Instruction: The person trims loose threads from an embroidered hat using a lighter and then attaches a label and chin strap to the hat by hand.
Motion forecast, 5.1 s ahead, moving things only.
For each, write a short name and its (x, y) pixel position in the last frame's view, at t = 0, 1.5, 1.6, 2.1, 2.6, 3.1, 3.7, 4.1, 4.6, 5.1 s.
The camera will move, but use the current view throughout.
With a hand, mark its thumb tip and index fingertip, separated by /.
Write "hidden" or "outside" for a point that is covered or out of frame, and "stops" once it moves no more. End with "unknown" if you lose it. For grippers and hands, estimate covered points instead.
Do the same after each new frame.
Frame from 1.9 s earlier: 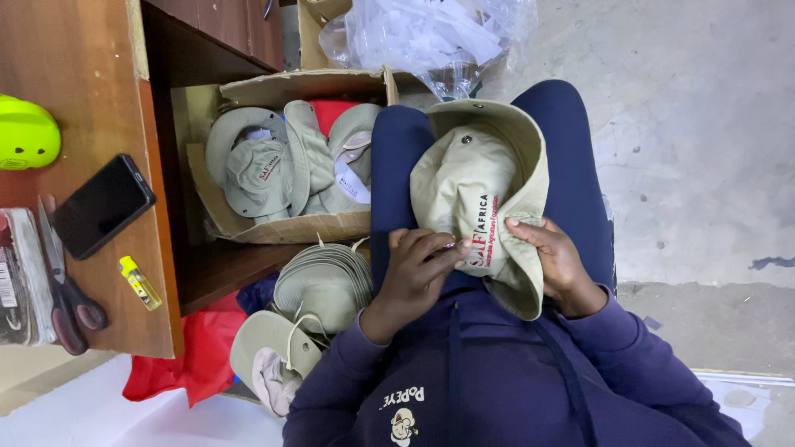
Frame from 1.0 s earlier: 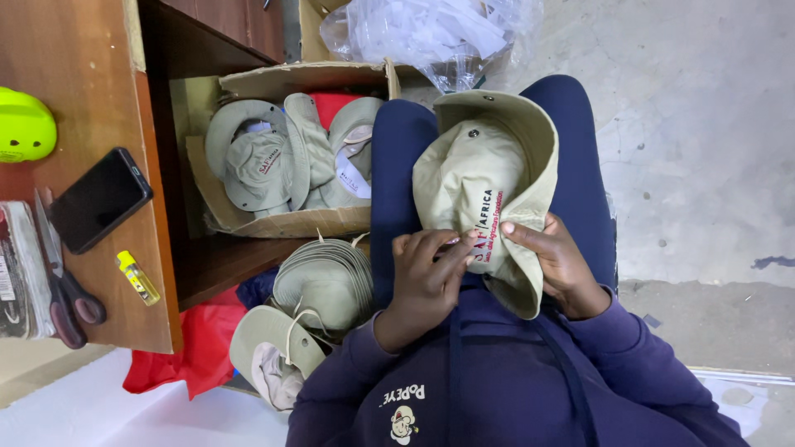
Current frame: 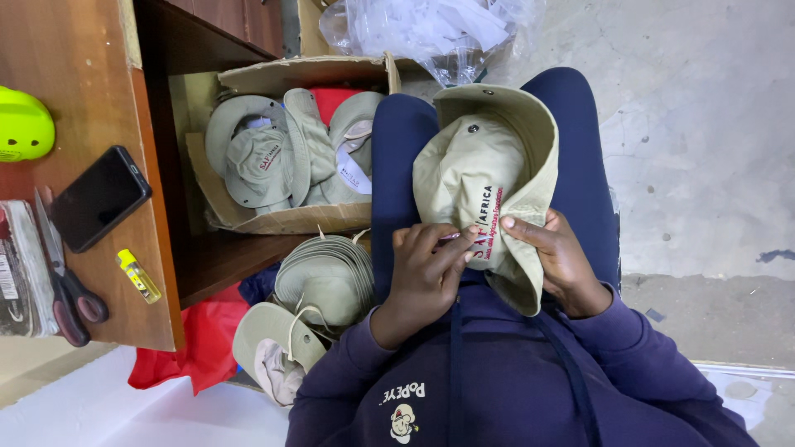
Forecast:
left hand: (469, 255)/(478, 232) (465, 249)/(477, 235) (464, 249)/(477, 236) (456, 242)/(459, 222) (455, 247)/(460, 226) (457, 239)/(463, 219) (458, 238)/(466, 223) (447, 231)/(465, 224) (451, 234)/(469, 221) (459, 243)/(465, 222)
right hand: (496, 220)/(500, 215) (502, 228)/(502, 222) (502, 228)/(503, 222) (507, 222)/(503, 212) (514, 219)/(508, 211) (509, 226)/(504, 209) (509, 229)/(503, 214) (512, 232)/(509, 215) (502, 233)/(501, 218) (498, 234)/(500, 219)

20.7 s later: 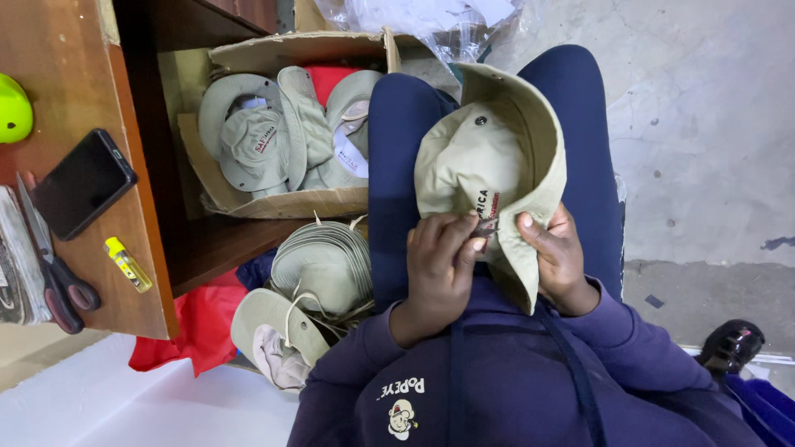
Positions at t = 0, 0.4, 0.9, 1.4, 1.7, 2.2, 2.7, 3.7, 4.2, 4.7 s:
khaki embroidered bush hat: (493, 176) (494, 176) (494, 173) (509, 156) (496, 161) (495, 162) (488, 168) (483, 181) (477, 168) (522, 158)
pink thread snips: (466, 230) (450, 230) (446, 225) (450, 220) (448, 226) (450, 219) (455, 243) (465, 288) (441, 290) (278, 296)
left hand: (478, 238)/(479, 213) (473, 234)/(479, 216) (467, 224)/(475, 207) (478, 231)/(479, 207) (474, 232)/(479, 211) (468, 226)/(481, 212) (442, 226)/(448, 222) (468, 271)/(497, 253) (446, 276)/(477, 255) (123, 287)/(125, 261)
right hand: (518, 215)/(520, 195) (523, 211)/(520, 193) (532, 209)/(527, 198) (519, 228)/(532, 197) (516, 218)/(521, 201) (515, 216)/(519, 202) (507, 236)/(510, 203) (531, 215)/(515, 202) (527, 194)/(511, 179) (557, 185)/(546, 146)

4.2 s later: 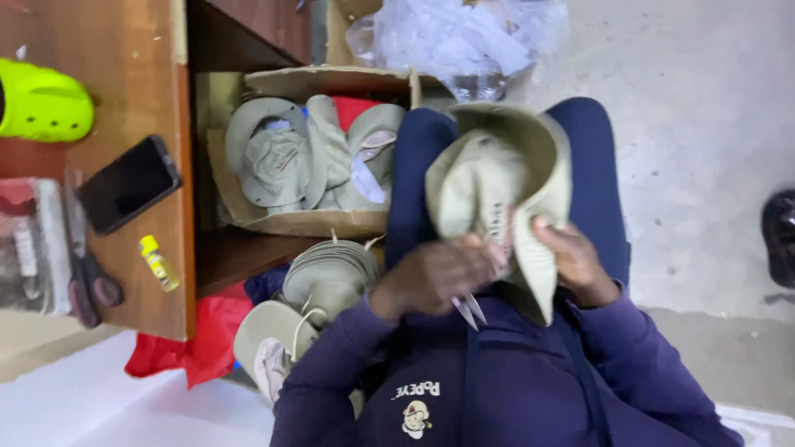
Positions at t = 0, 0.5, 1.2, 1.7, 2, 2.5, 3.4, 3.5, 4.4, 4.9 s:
khaki embroidered bush hat: (499, 199) (538, 195) (542, 183) (521, 191) (556, 184) (541, 185) (545, 182) (550, 180) (549, 186) (556, 184)
pink thread snips: (465, 305) (309, 300) (125, 293) (132, 277) stops
yellow lighter: (158, 262) (158, 262) (159, 245) (464, 263) (481, 238) (483, 244) (481, 238) (479, 240) (470, 245) (474, 246)
left hand: (470, 293)/(498, 278) (170, 277)/(168, 255) (161, 244)/(146, 243) (482, 268)/(481, 258) (482, 235)/(493, 245) (480, 221)/(489, 249) (476, 220)/(493, 244) (472, 221)/(498, 238) (466, 227)/(480, 262) (467, 225)/(483, 261)
right hand: (542, 228)/(526, 213) (570, 222)/(561, 186) (546, 237)/(564, 196) (535, 259)/(531, 227) (560, 232)/(562, 191) (545, 231)/(550, 189) (543, 230)/(550, 186) (548, 229)/(555, 185) (537, 254)/(551, 217) (540, 253)/(557, 212)

